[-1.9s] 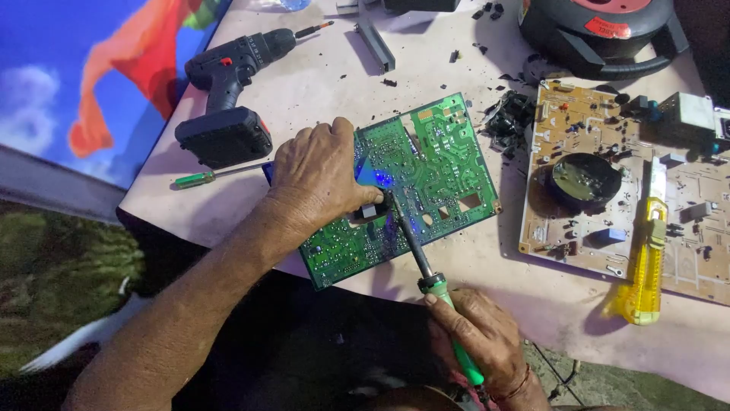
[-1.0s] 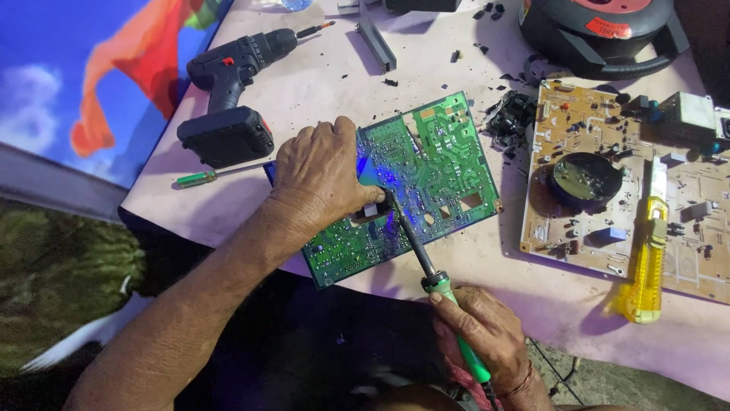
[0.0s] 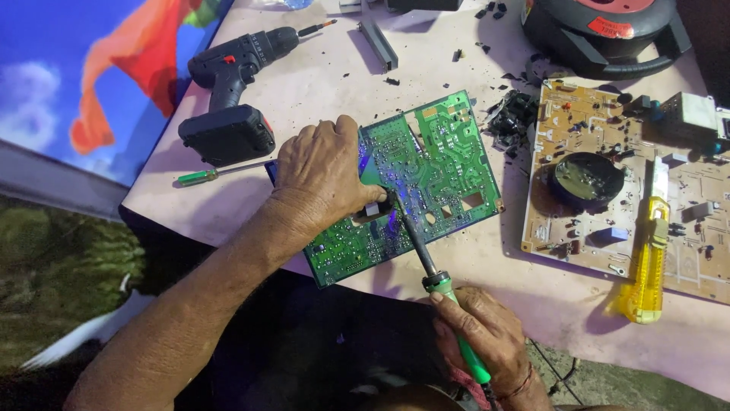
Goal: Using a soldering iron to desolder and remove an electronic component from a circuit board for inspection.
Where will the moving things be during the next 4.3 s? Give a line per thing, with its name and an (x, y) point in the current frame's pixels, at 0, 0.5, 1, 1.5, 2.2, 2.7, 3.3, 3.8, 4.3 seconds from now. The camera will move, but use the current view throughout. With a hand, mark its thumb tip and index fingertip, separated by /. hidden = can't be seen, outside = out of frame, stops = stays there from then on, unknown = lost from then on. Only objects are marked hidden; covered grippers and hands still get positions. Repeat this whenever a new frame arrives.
green-handled soldering iron: (436, 281) (444, 277) (443, 287) (441, 286) (442, 286) (444, 287) (446, 286) stops
right hand: (442, 314)/(436, 294) (452, 318)/(447, 291) (447, 326)/(442, 300) (448, 321)/(442, 299) (446, 322)/(442, 300) (450, 328)/(444, 303) (451, 329)/(446, 304) stops

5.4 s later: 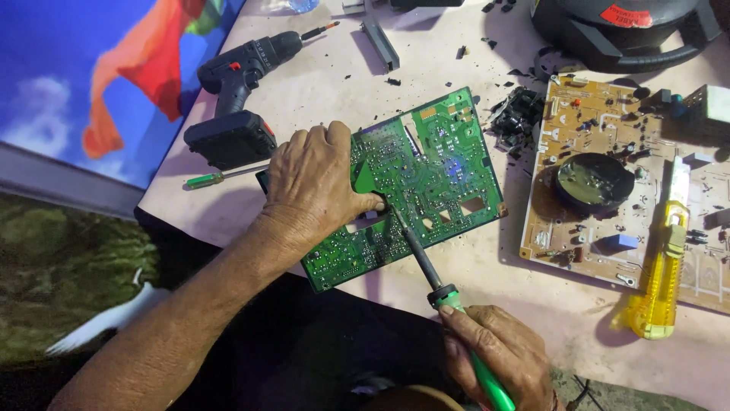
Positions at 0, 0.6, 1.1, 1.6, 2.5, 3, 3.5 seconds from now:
green-handled soldering iron: (443, 296) (548, 349) (570, 349) (578, 336) (573, 339) (575, 347) (576, 353)
green circuit board: (386, 190) (406, 202) (363, 131) (309, 67) (411, 70) (425, 85) (421, 84)
small black and white transformer: (370, 215) (375, 210) (379, 206) (379, 206) (379, 206) (379, 206) (382, 197)
left hand: (385, 209)/(336, 150) (393, 200)/(373, 140) (337, 63)/(308, 86) outside/(235, 39) (392, 2)/(368, 24) (391, 35)/(377, 46) (399, 222)/(385, 176)
right hand: (447, 338)/(443, 311) (559, 373)/(530, 356) (567, 383)/(560, 348) outside (564, 247)/(573, 232) unknown

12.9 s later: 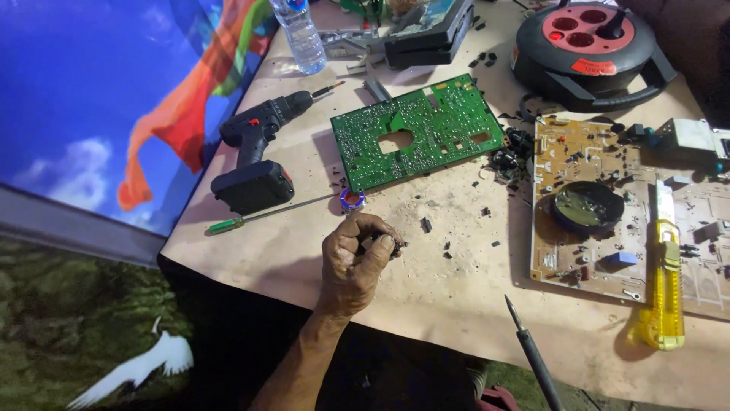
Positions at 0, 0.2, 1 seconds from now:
green-handled soldering iron: hidden (538, 375) (548, 390)
small black and white transformer: (380, 244) (382, 243) (391, 228)
left hand: (391, 234)/(388, 234) (394, 238)/(393, 236) (382, 238)/(385, 209)

